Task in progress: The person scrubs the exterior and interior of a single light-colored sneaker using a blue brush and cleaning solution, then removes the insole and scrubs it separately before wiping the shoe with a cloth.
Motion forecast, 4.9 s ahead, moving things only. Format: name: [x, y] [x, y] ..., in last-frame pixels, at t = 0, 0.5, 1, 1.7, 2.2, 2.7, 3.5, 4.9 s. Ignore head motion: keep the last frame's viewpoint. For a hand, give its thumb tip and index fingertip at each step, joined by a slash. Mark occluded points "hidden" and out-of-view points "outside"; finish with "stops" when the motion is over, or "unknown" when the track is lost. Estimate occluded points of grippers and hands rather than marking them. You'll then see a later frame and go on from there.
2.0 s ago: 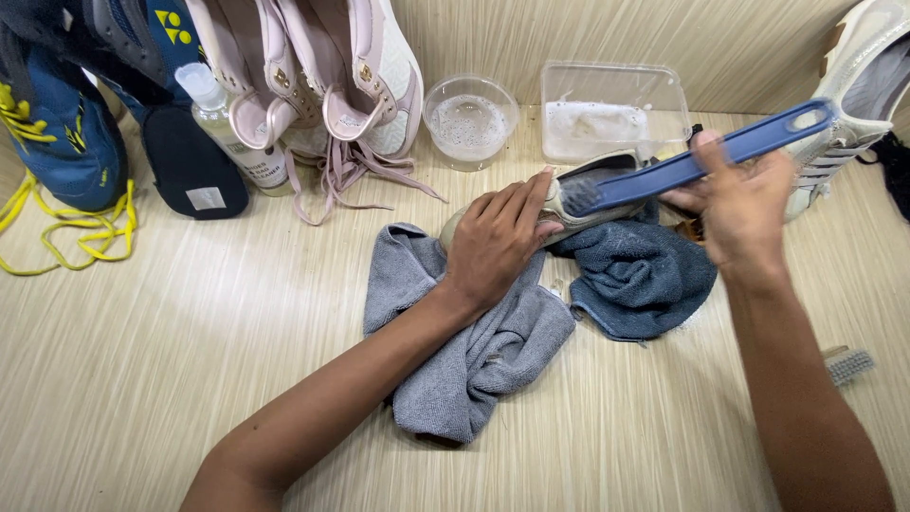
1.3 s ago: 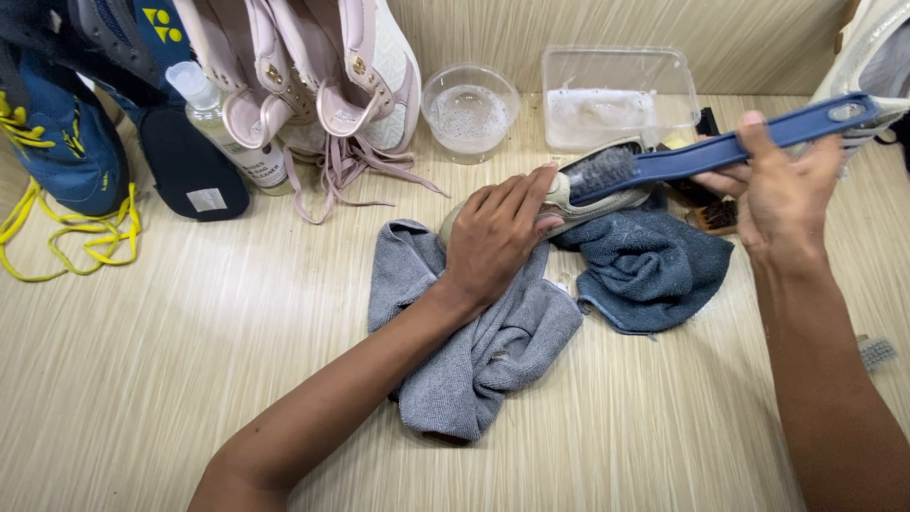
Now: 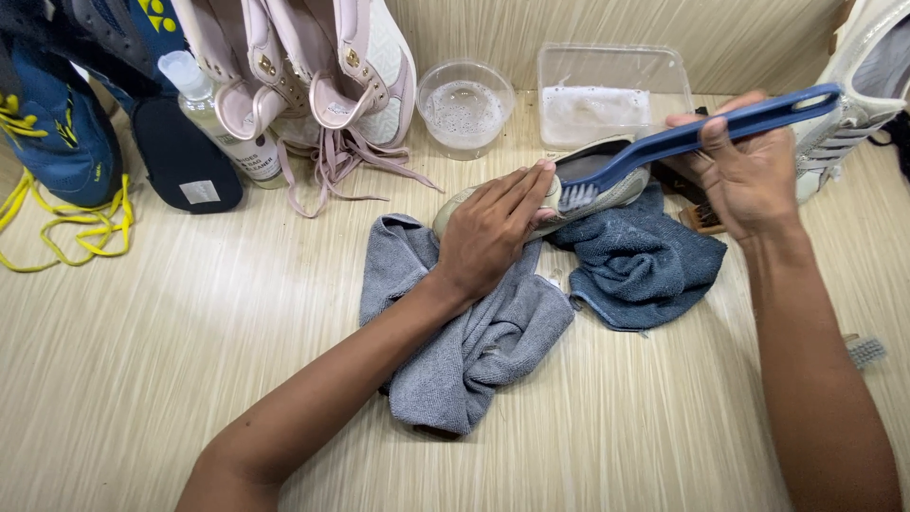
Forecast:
long blue scrub brush: [697, 137] [668, 141] [693, 147] [725, 122] [728, 77] [885, 65] [894, 82] [684, 169]
beige and silver sneaker: [545, 198] [542, 198] [539, 195] [544, 196] [543, 198] [543, 192] [549, 194] [562, 234]
left hand: [554, 215]/[552, 166] [555, 212]/[559, 176] [554, 217]/[558, 185] [563, 237]/[545, 156] [563, 244]/[542, 167] [600, 231]/[622, 155] [621, 234]/[616, 155] [638, 191]/[568, 146]
right hand: [710, 121]/[718, 121] [661, 144]/[683, 141] [698, 148]/[727, 144] [714, 133]/[762, 94] [733, 65]/[779, 30] outside [855, 45]/[902, 18] [621, 177]/[619, 155]

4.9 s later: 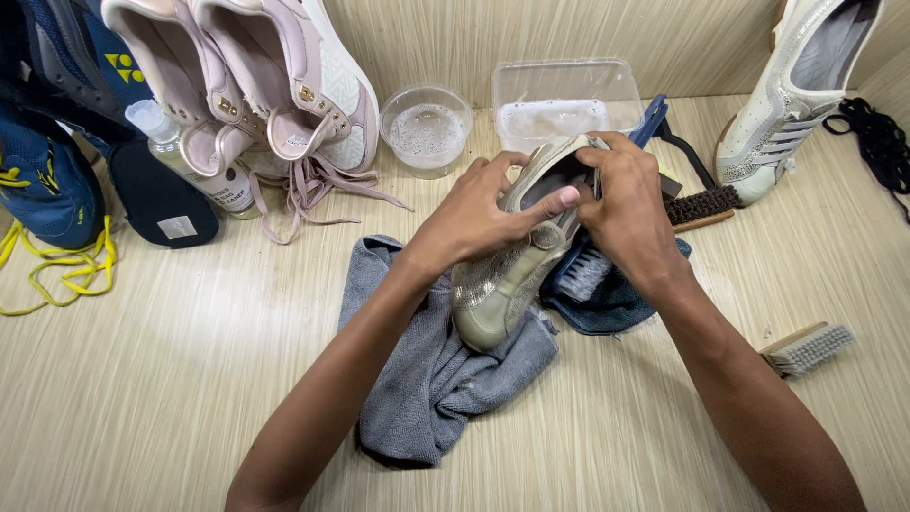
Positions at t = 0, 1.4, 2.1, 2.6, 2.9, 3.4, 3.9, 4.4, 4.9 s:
beige and silver sneaker: [522, 245] [519, 279] [520, 274] [520, 275] [517, 273] [521, 271] [517, 272] [523, 276] [530, 276]
left hand: [576, 199]/[521, 160] [514, 196]/[533, 162] [514, 192]/[524, 165] [515, 194]/[523, 163] [514, 193]/[520, 165] [534, 189]/[527, 162] [528, 187]/[526, 161] [517, 196]/[521, 157] [519, 195]/[525, 159]
right hand: [575, 186]/[571, 165] [570, 210]/[579, 153] [569, 192]/[567, 198] [568, 204]/[567, 206] [555, 198]/[552, 209] [550, 204]/[558, 203] [535, 199]/[550, 203] [541, 231]/[560, 216] [549, 207]/[554, 201]

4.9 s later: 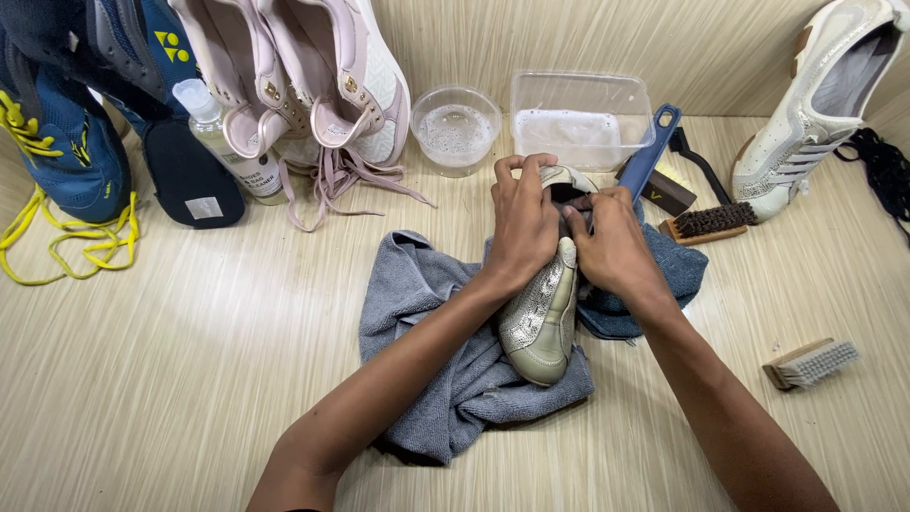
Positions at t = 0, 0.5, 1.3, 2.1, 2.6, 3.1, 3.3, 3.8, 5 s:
long blue scrub brush: [630, 188] [630, 188] [630, 188] [630, 188] [630, 188] [630, 188] [630, 188] [630, 188] [505, 305]
beige and silver sneaker: [549, 276] [545, 276] [541, 277] [545, 284] [540, 287] [484, 296] [462, 282] [399, 251] [399, 251]
gray insole: hidden hidden [548, 229] [562, 222] [580, 204] [609, 168] [675, 134] [536, 252] [525, 239]
left hand: [543, 196]/[552, 162] [544, 192]/[552, 159] [546, 157]/[572, 155] [551, 150]/[574, 165] [568, 163]/[583, 155] [531, 186]/[551, 180] [507, 174]/[516, 174] [553, 229]/[527, 201] [490, 312]/[468, 230]
right hand: [570, 211]/[574, 205] [552, 208]/[575, 214] [552, 207]/[575, 211] [574, 221]/[578, 197] [626, 147]/[626, 148] [696, 102]/[674, 134] [786, 76]/[770, 129] [565, 192]/[572, 177] [523, 276]/[503, 268]

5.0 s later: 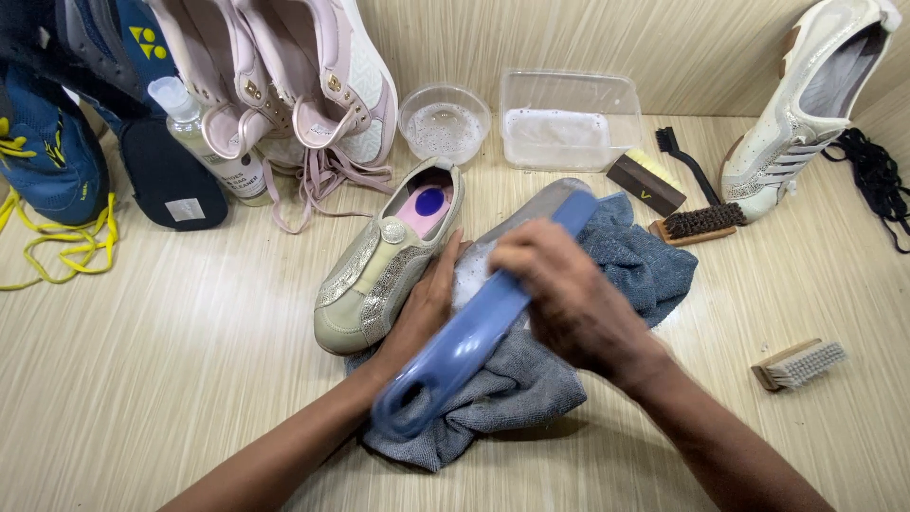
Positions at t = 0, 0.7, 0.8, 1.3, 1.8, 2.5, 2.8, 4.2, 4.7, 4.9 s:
long blue scrub brush: [492, 310] [497, 253] [472, 302] [523, 253] [499, 291] [471, 287] [468, 293] [498, 258] [474, 313] [510, 257]
left hand: [480, 313]/[457, 230] [491, 310]/[450, 220] [491, 297]/[458, 221] [498, 332]/[459, 225] [481, 292]/[459, 212] [459, 284]/[459, 230] [478, 294]/[461, 224] stops
right hand: [513, 278]/[492, 269] [463, 271]/[484, 277] [452, 310]/[470, 310] [503, 242]/[516, 255] [481, 290]/[488, 283] [451, 271]/[476, 286] [451, 255]/[474, 281] [470, 258]/[489, 263] [451, 315]/[478, 314] [493, 257]/[517, 263]

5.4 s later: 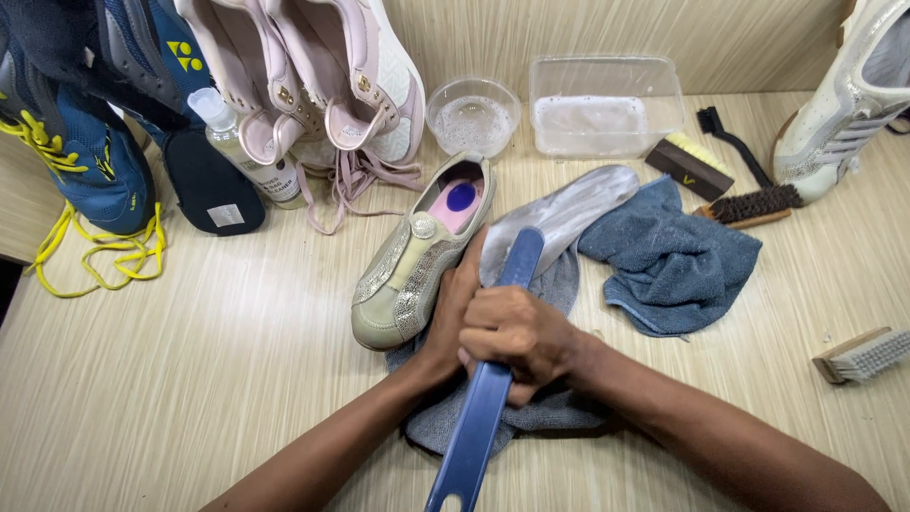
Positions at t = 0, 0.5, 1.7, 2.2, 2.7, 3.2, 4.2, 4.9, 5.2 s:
long blue scrub brush: [492, 373] [537, 227] [567, 145] [749, 42] [700, 53] [786, 15] [510, 292] [549, 301] [547, 303]
left hand: [511, 279]/[502, 217] [507, 283]/[494, 218] [501, 286]/[494, 218] [515, 281]/[496, 207] [518, 279]/[490, 203] [518, 278]/[494, 206] [509, 280]/[492, 223] [509, 263]/[517, 204] [515, 270]/[529, 218]
right hand: [464, 373]/[466, 355] [516, 223]/[536, 235] [556, 171]/[566, 154] outside/[786, 14] [666, 44]/[706, 41] outside/[783, 1] [476, 270]/[492, 287] [515, 273]/[536, 294] [510, 270]/[541, 292]

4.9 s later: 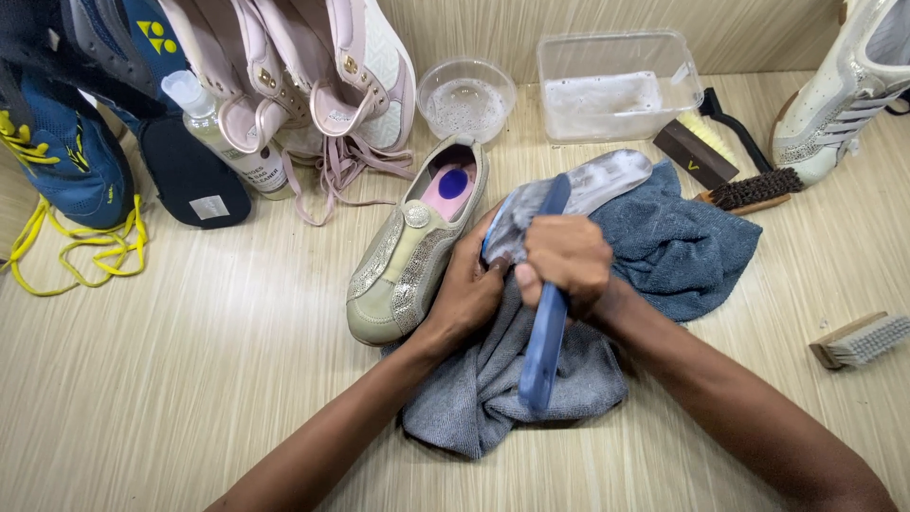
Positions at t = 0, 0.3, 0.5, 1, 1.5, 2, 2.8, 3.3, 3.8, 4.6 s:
long blue scrub brush: [549, 294] [547, 296] [533, 341] [550, 288] [552, 202] [577, 234] [515, 336] [565, 247] [521, 312] [570, 221]
left hand: [505, 256]/[512, 195] [511, 263]/[525, 210] [510, 272]/[512, 224] [512, 260]/[512, 204] [508, 284]/[521, 264] [511, 262]/[502, 197] [507, 266]/[492, 203] [505, 267]/[497, 209] [504, 282]/[503, 211] [512, 273]/[507, 207]
right hand: [513, 266]/[534, 287] [509, 263]/[541, 285] [485, 326]/[505, 338] [517, 252]/[541, 283] [517, 212]/[536, 211] [550, 233]/[560, 238] [479, 357]/[491, 330] [539, 242]/[555, 253] [479, 346]/[499, 313] [529, 228]/[551, 244]

